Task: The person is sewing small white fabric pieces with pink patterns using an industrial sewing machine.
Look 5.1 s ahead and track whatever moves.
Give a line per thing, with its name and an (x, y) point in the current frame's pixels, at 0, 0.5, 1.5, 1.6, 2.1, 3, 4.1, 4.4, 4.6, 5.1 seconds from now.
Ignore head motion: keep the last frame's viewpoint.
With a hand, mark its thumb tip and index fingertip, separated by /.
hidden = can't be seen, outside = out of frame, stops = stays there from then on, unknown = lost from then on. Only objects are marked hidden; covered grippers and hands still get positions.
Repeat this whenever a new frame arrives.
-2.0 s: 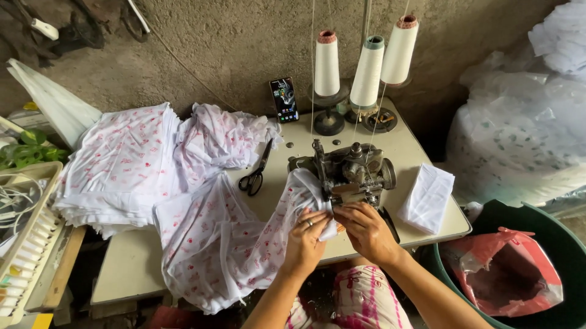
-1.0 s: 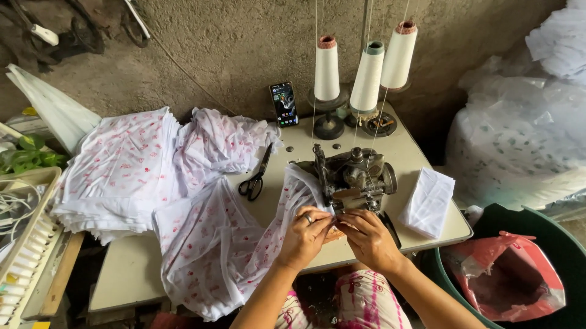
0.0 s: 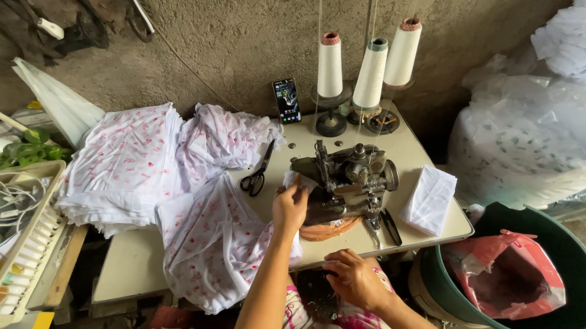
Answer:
pink-patterned white fabric piece with sewn band: (267, 239) (299, 261) (194, 125) (186, 135) stops
pink-patterned white fabric piece: (209, 239) (209, 239) (209, 239) (209, 239) (208, 243) (252, 276) (259, 266) (248, 262) (246, 255) (246, 251)
left hand: (306, 189)/(301, 175) (365, 247)/(363, 228) (217, 187)/(183, 177) (249, 228)/(241, 217) (257, 251)/(235, 238) (205, 243)/(217, 230) (303, 291)/(301, 286) (292, 287)/(293, 285) (288, 279)/(288, 271) (292, 272)/(292, 264)
right hand: (328, 275)/(322, 267) (321, 281)/(320, 255) (315, 288)/(312, 264) (316, 288)/(310, 269) (289, 288)/(278, 273) (286, 294)/(284, 243) (310, 264)/(311, 252) (304, 275)/(302, 269) (300, 276)/(297, 266) (295, 269)/(295, 260)

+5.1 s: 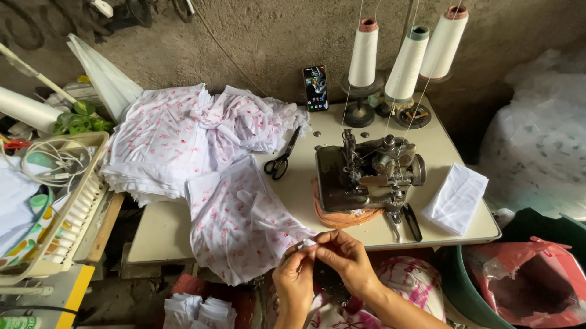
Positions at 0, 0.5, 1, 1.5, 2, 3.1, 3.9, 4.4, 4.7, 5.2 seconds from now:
pink-patterned white fabric piece: (275, 228) (293, 242) (342, 299) (291, 254) (313, 237) stops
plain white fabric strip: (456, 198) (456, 198) (456, 198) (456, 198) (456, 198) (459, 191) (462, 195) (460, 192) (473, 196) (447, 232)
left hand: (314, 254)/(315, 247) (308, 263)/(307, 257) (330, 289)/(318, 240) (269, 204)/(270, 202) (345, 191)/(344, 193) (408, 230)/(410, 224) (431, 209)/(431, 207) (438, 210)/(433, 201) (426, 212)/(432, 214) (448, 231)/(449, 235)
right hand: (318, 251)/(318, 242) (351, 228)/(350, 233) (326, 262)/(325, 259) (334, 270)/(332, 272) (343, 264)/(339, 265) (437, 216)/(441, 219) (456, 214)/(453, 212) (443, 214)/(446, 214) (514, 204)/(519, 202) (457, 251)/(483, 194)

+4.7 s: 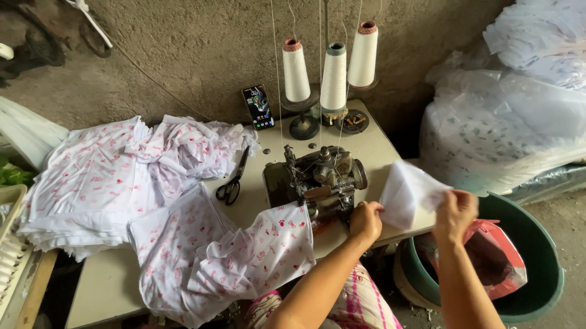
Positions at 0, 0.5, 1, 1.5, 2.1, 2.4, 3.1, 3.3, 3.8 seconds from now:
pink-patterned white fabric piece: (262, 252) (262, 252) (262, 252) (262, 252) (262, 252) (262, 252) (262, 252) (262, 252) (244, 262)
plain white fabric strip: (412, 190) (384, 235) (299, 263) (292, 273) (282, 279) (288, 260) (305, 254) (303, 262) (308, 262)
left hand: (377, 211)/(382, 212) (388, 230)/(391, 233) (287, 228)/(287, 233) (278, 230)/(280, 227) (283, 233)/(273, 234) (267, 215)/(267, 208) (297, 206)/(292, 196) (296, 211)/(291, 202) (299, 229)/(299, 209)
right hand: (446, 192)/(449, 189) (396, 248)/(410, 190) (330, 257)/(330, 261) (333, 290)/(317, 280) (325, 311)/(323, 320) (329, 295)/(335, 300) (326, 300)/(324, 304) (325, 309)/(328, 316) (325, 303)/(327, 289)

